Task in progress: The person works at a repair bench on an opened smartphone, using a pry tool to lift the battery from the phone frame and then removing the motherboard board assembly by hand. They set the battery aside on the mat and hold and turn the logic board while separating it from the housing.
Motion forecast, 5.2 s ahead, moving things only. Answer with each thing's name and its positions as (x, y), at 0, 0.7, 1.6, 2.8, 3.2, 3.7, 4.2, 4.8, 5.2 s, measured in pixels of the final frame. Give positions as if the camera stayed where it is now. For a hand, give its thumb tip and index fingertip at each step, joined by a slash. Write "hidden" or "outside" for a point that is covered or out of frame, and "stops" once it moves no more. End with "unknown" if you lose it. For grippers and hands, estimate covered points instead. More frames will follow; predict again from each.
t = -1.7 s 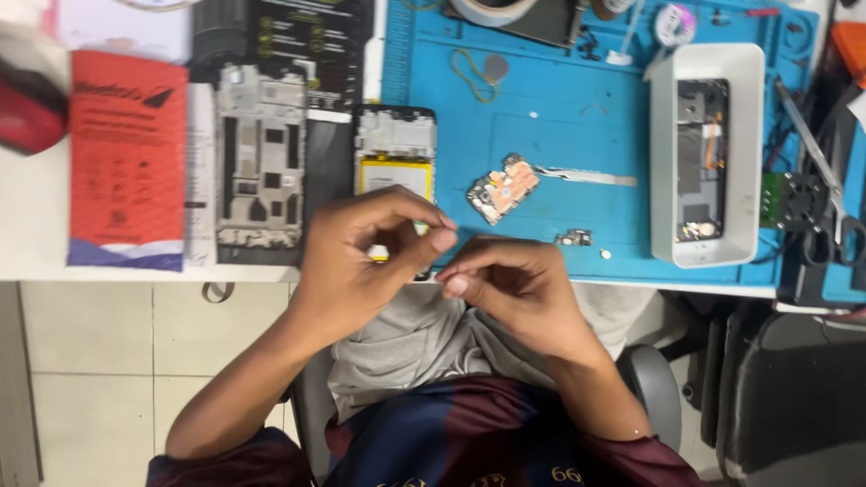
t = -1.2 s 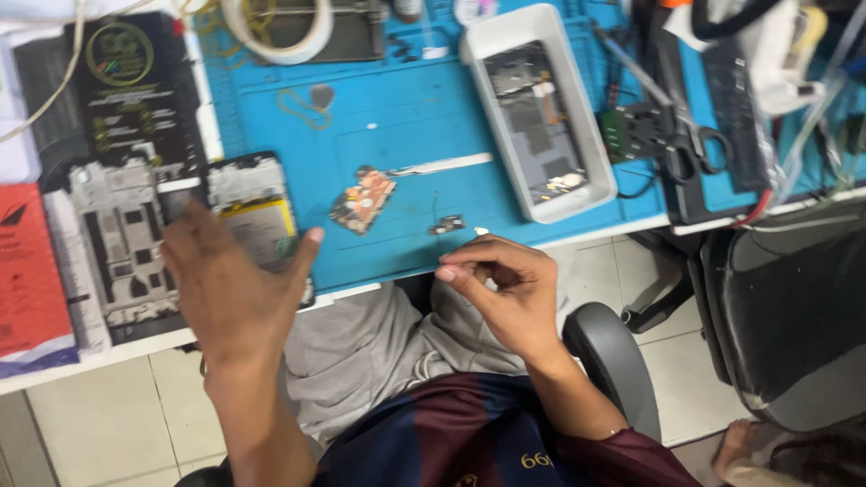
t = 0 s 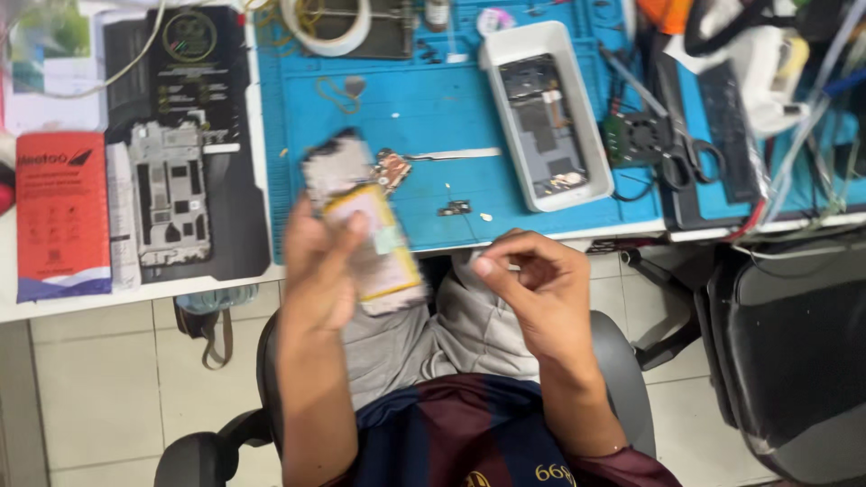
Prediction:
phone frame with yellow-edged battery: (363, 223) (390, 138) (308, 180) (361, 126) (370, 130) (389, 134) (394, 133) (403, 136) (406, 133)
small charging port board: (455, 208) (455, 208) (455, 208) (465, 213) (450, 223) (422, 214) (429, 214) (435, 217) (444, 224)
thin black antenna cable: (468, 227) hidden hidden (476, 180) (445, 274) (451, 177) stops
left hand: (365, 217)/(345, 173) (414, 153)/(394, 100) (296, 216)/(261, 162) (363, 219)/(332, 130) (382, 240)/(330, 136) (411, 252)/(340, 146) (414, 235)/(351, 138) (425, 239)/(356, 147) (430, 232)/(362, 142)
right hand: (480, 267)/(485, 259) (543, 170)/(541, 181) (558, 199)/(559, 180) (482, 232)/(486, 212) (479, 247)/(482, 213) (462, 237)/(460, 204) (463, 238)/(463, 207) (473, 229)/(469, 207) (481, 233)/(473, 217)

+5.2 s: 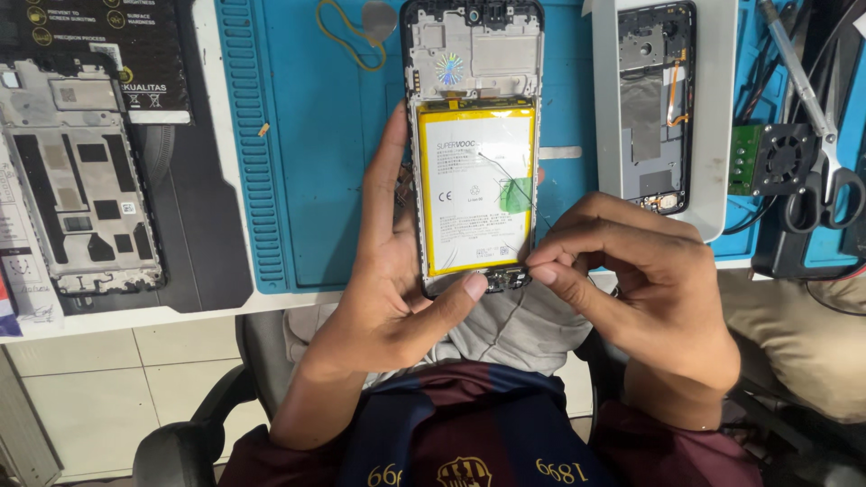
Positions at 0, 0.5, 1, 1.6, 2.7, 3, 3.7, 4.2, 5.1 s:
phone frame with yellow-edged battery: (474, 146) (475, 146) (474, 147) (471, 146) (470, 149) (467, 148) (496, 150) (504, 155) (490, 154)
small charging port board: (505, 279) (502, 280) (500, 278) (497, 279) (495, 277) (491, 279) (520, 291) (533, 302) (533, 297)
thin black antenna cable: (517, 183) (525, 195) (523, 190) (523, 191) (498, 221) hidden hidden hidden hidden
left hand: (480, 278)/(389, 126) (477, 290)/(393, 123) (475, 279)/(387, 137) (473, 276)/(388, 116) (474, 271)/(390, 108) (473, 270)/(387, 116) (489, 291)/(399, 122) (500, 306)/(394, 145) (513, 289)/(443, 145)
right hand: (543, 274)/(536, 251) (534, 275)/(528, 259) (532, 273)/(530, 254) (529, 277)/(526, 256) (518, 292)/(525, 261) (510, 296)/(522, 267) (527, 304)/(558, 286) (565, 299)/(575, 272) (550, 294)/(556, 286)

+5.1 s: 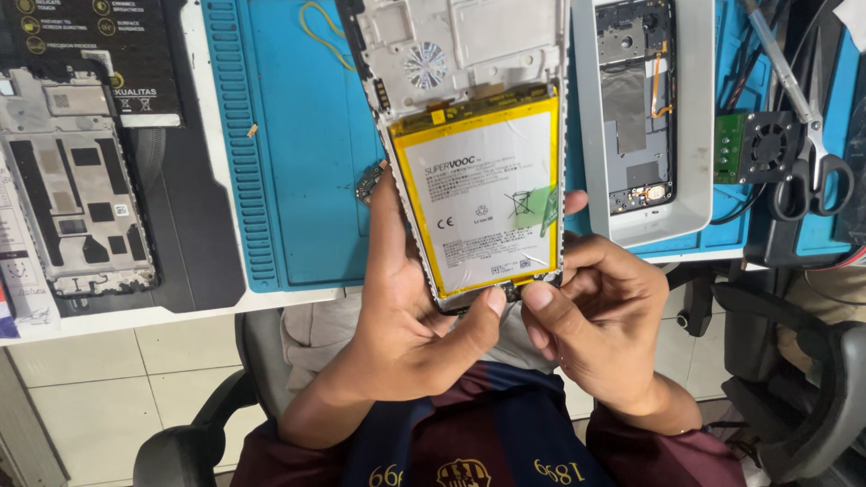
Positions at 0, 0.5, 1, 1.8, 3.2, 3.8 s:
phone frame with yellow-edged battery: (474, 149) (493, 88) (462, 29) outside outside outside
small charging port board: (518, 288) (526, 235) (509, 185) (535, 146) (536, 154) (630, 156)
bare grey metal phone frame: (73, 183) (73, 183) (73, 183) (73, 183) (336, 57) (474, 130)
red Meetoo box: (5, 298) (5, 298) (5, 298) outside outside outside
left hand: (495, 280)/(424, 140) (486, 246)/(432, 99) (38, 183)/outside (31, 219)/outside (397, 199)/(442, 54) (475, 241)/(550, 76)
right hand: (539, 287)/(545, 280) (541, 239)/(538, 219) (523, 183)/(522, 171) (543, 140)/(544, 159) (544, 154)/(544, 148) (660, 166)/(665, 146)

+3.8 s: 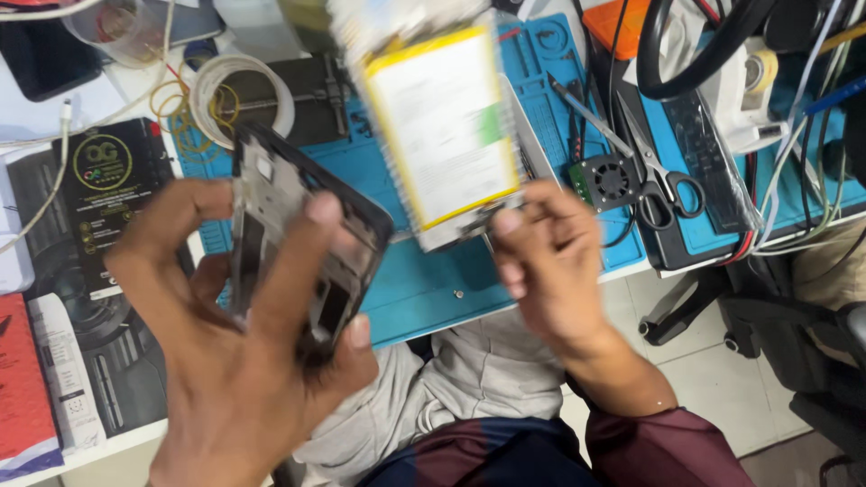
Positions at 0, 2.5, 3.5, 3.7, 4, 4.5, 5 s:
phone frame with yellow-edged battery: (433, 101) (543, 139) (289, 234) (274, 225) (281, 219) (327, 191) (332, 203)
small charging port board: (484, 219) hidden (383, 292) (350, 295) (354, 286) (405, 279) (413, 287)
bare grey metal phone frame: (300, 243) (154, 274) stops
red Meetoo box: (19, 386) outside (24, 376) stops
thin black antenna cable: hidden hidden hidden hidden (395, 191) (460, 253) (468, 266)
left hand: (353, 307)/(326, 207) (14, 372)/outside (182, 269)/(302, 180) (192, 249)/(289, 172) (257, 235)/(281, 159) (377, 278)/(320, 193) (396, 286)/(316, 209)
right hand: (505, 221)/(507, 206) (605, 188)/(612, 206) (390, 292)/(386, 281) (409, 275)/(395, 256) (427, 250)/(418, 226) (446, 265)/(444, 235) (453, 281)/(454, 245)

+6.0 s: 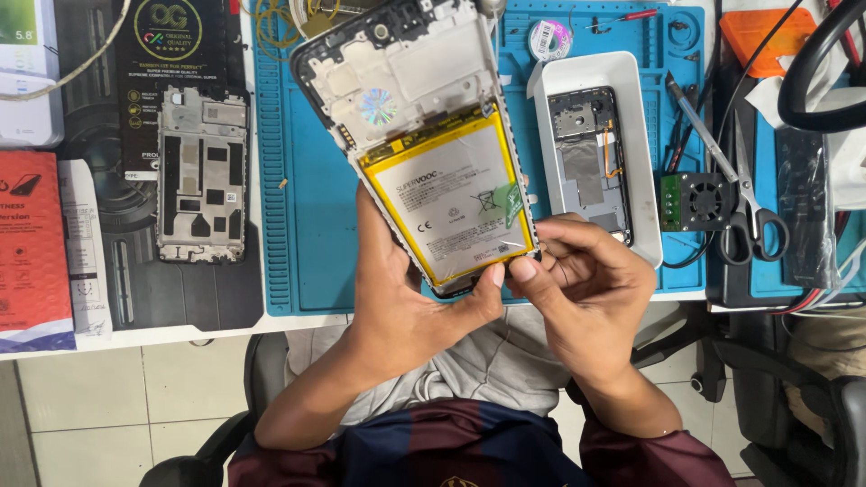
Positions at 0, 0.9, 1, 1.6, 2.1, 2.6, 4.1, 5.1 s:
phone frame with yellow-edged battery: (425, 156) (444, 168) (444, 169) (486, 157) (462, 157) (412, 132) (334, 134) (219, 135)
small charging port board: hidden hidden hidden hidden hidden (498, 248) (439, 263) (352, 228)
thin black antenna cable: hidden hidden hidden hidden hidden (530, 243) hidden (469, 139)
left hand: (498, 276)/(411, 164) (507, 284)/(430, 187) (506, 283)/(427, 187) (502, 271)/(428, 153) (493, 278)/(406, 147) (485, 242)/(393, 129) (424, 251)/(290, 135) (331, 215)/(194, 113)
right hand: (523, 263)/(537, 224) (529, 258)/(533, 230) (527, 257)/(532, 228) (527, 251)/(540, 223) (517, 269)/(522, 235) (531, 253)/(519, 222) (503, 278)/(497, 233) (515, 197)/(479, 160)

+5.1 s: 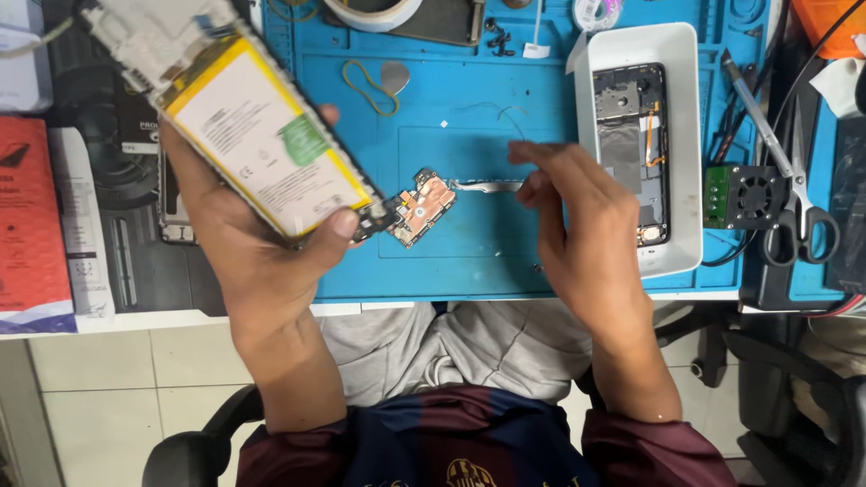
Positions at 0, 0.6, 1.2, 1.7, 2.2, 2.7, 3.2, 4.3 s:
phone frame with yellow-edged battery: (230, 111) (219, 136) (367, 165) (394, 171) (385, 164) (382, 263) (369, 264) (374, 260)
small charging port board: (375, 219) (344, 249) (447, 275) (477, 284) (475, 269) hidden hidden hidden
thin black antenna cable: (511, 124) (470, 150) stops
tiny round silver vibration motor: (539, 266) (536, 266) (534, 266) (537, 275) (521, 266) (504, 257) (507, 257) hidden
left hand: (354, 205)/(200, 84) (292, 222)/(182, 122) (414, 272)/(316, 128) (461, 281)/(335, 143) (449, 277)/(319, 147) (462, 263)/(474, 228) (477, 265)/(441, 195) (478, 258)/(475, 202)
right hand: (550, 187)/(516, 147) (539, 270)/(553, 247) (544, 280)/(550, 266) (540, 282)/(551, 264) (529, 273)/(534, 249) (505, 273)/(505, 234) (510, 272)/(495, 232) (514, 258)/(491, 225)

